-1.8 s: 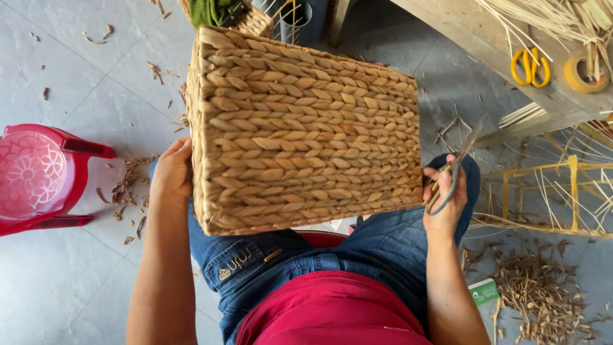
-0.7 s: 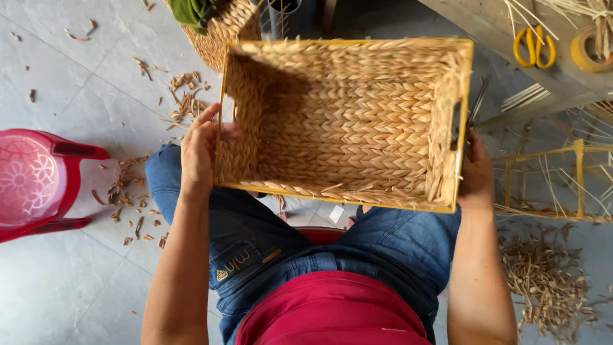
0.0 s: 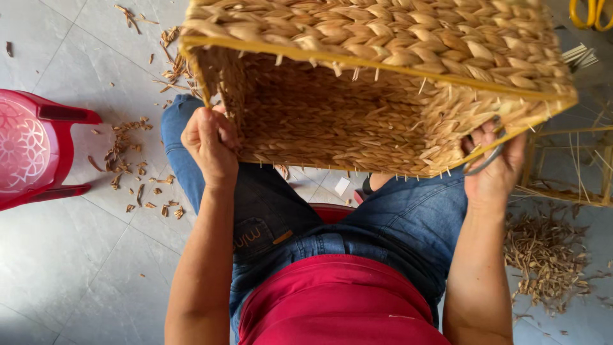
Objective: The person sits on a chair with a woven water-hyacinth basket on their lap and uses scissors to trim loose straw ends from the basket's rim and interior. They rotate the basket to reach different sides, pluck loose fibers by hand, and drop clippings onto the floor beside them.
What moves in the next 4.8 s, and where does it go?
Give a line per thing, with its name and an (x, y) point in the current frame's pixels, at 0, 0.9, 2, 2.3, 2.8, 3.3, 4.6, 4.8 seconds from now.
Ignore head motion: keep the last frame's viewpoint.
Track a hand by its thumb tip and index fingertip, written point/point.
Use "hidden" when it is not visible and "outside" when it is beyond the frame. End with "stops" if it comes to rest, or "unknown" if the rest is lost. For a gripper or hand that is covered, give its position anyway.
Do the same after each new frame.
woven water-hyacinth basket: (364, 86) (365, 92) (348, 87) (350, 85) (351, 85) (353, 83) (363, 82) (364, 82)
large metal scissors: (487, 153) (402, 154) (363, 128) (362, 127) (363, 133) (365, 135) (341, 112) (338, 112)
left hand: (204, 109)/(225, 122) (217, 113)/(226, 114) (324, 101)/(322, 100) (332, 99)/(327, 101) (331, 91)/(326, 90) (300, 104)/(306, 94) (301, 80)/(306, 73) (300, 87)/(307, 72)
right hand: (489, 136)/(514, 114) (397, 172)/(412, 150) (368, 147)/(372, 121) (364, 142)/(367, 119) (369, 147)/(369, 127) (363, 157)/(375, 126) (341, 125)/(346, 103) (334, 124)/(345, 105)

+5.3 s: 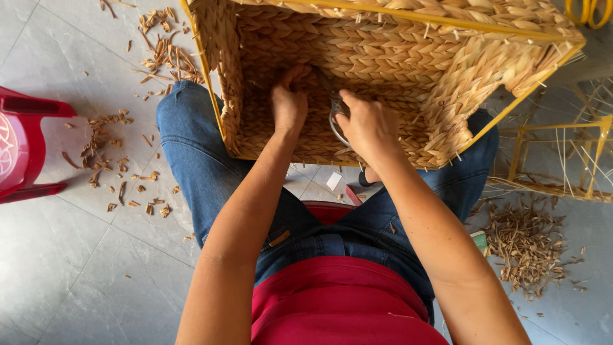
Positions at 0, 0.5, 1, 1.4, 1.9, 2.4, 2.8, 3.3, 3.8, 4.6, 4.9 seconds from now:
woven water-hyacinth basket: (364, 79) (362, 77) (357, 76) (355, 78) (349, 81) (346, 88) (344, 87) (334, 88) stops
large metal scissors: (335, 107) (331, 109) (331, 110) (331, 111) (417, 168) (374, 187) (361, 190) (404, 185) (380, 173) (372, 161) (369, 164)
left hand: (301, 89)/(302, 60) (299, 86)/(302, 57) (294, 80)/(296, 61) (295, 77)/(292, 58) (310, 90)/(310, 78) (335, 149)/(332, 143) (330, 127)/(329, 124) (371, 135)/(365, 129) (361, 110)/(359, 111) (349, 121)/(343, 119) (349, 102)/(345, 105)
right hand: (336, 116)/(342, 92) (331, 120)/(336, 90) (332, 119)/(336, 87) (329, 122)/(335, 96) (410, 194)/(426, 158) (373, 216)/(380, 175) (367, 212)/(366, 179) (394, 216)/(412, 177) (383, 194)/(387, 163) (372, 183)/(376, 151) (369, 180)/(370, 152)

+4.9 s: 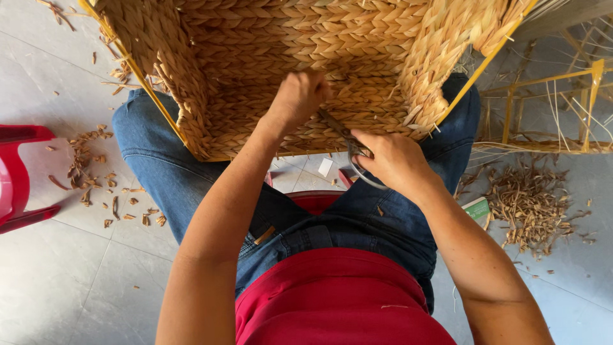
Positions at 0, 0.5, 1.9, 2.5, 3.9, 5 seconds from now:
woven water-hyacinth basket: (306, 65) (304, 67) (304, 66) (300, 69) (291, 72) (288, 71)
large metal scissors: (352, 144) (389, 140) (383, 133) (359, 123) (373, 109) (373, 112)
left hand: (325, 81)/(321, 85) (310, 95)/(307, 97) (317, 70)/(316, 68) (340, 86)/(338, 78) (353, 75)/(360, 68) (344, 74)/(354, 60)
right hand: (354, 160)/(352, 131) (382, 179)/(399, 131) (372, 174)/(389, 121) (361, 147)/(368, 113) (365, 128)/(382, 104) (372, 131)/(381, 113)

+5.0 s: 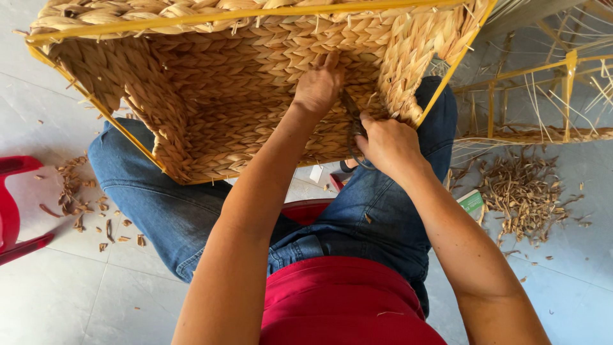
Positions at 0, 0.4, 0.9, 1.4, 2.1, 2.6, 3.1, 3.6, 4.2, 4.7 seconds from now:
woven water-hyacinth basket: (270, 84) (269, 85) (260, 88) (254, 88) (254, 85) (254, 84) (257, 84) (258, 84) (259, 85) (262, 88)
large metal scissors: (356, 121) (392, 155) (397, 177) (393, 171) (397, 169) (381, 156) (379, 156) (380, 149) (371, 154) (383, 179)
left hand: (326, 84)/(335, 69) (331, 97)/(334, 100) (342, 142)/(343, 128) (365, 126)/(360, 126) (354, 98)/(350, 89) (362, 109)/(357, 100) (342, 84)/(343, 83) (349, 100)/(348, 97) (335, 75)/(334, 76) (322, 140)/(323, 138)
right hand: (357, 140)/(364, 121) (389, 178)/(398, 146) (392, 214)/(409, 171) (394, 200)/(404, 165) (389, 210)/(409, 164) (378, 183)/(394, 147) (378, 179)/(389, 147) (372, 177)/(393, 137) (376, 172)/(381, 144) (387, 211)/(394, 170)

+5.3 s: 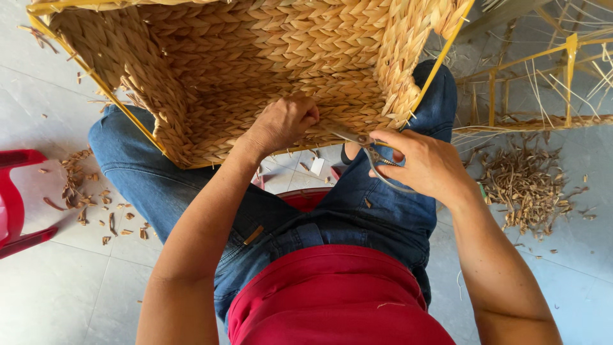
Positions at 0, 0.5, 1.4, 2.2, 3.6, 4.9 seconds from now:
large metal scissors: (366, 146) (348, 151) (418, 167) (417, 159) (419, 153) (422, 160)
left hand: (313, 120)/(312, 118) (310, 97)/(309, 97) (381, 107)/(377, 107) (387, 80)/(388, 67) (385, 103)/(382, 103) (391, 107)/(382, 102)
right hand: (376, 172)/(372, 135) (362, 168)/(353, 138) (416, 189)/(418, 160) (423, 178)/(416, 160) (426, 162)/(415, 151) (431, 173)/(418, 160)

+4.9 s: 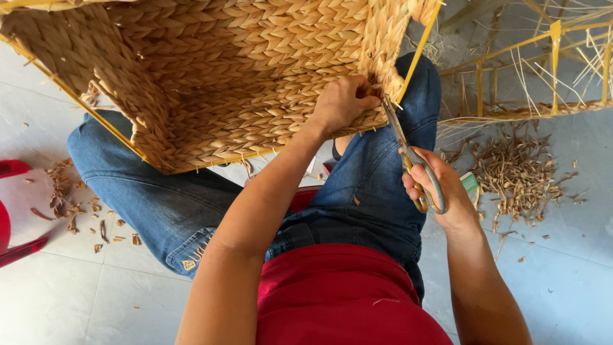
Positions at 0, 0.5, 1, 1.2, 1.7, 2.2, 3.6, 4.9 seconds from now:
left hand: (375, 101)/(366, 96) (366, 99)/(365, 93) (361, 98)/(363, 91) (363, 95)/(366, 88) (375, 102)/(372, 96) (370, 102)/(370, 94) stops

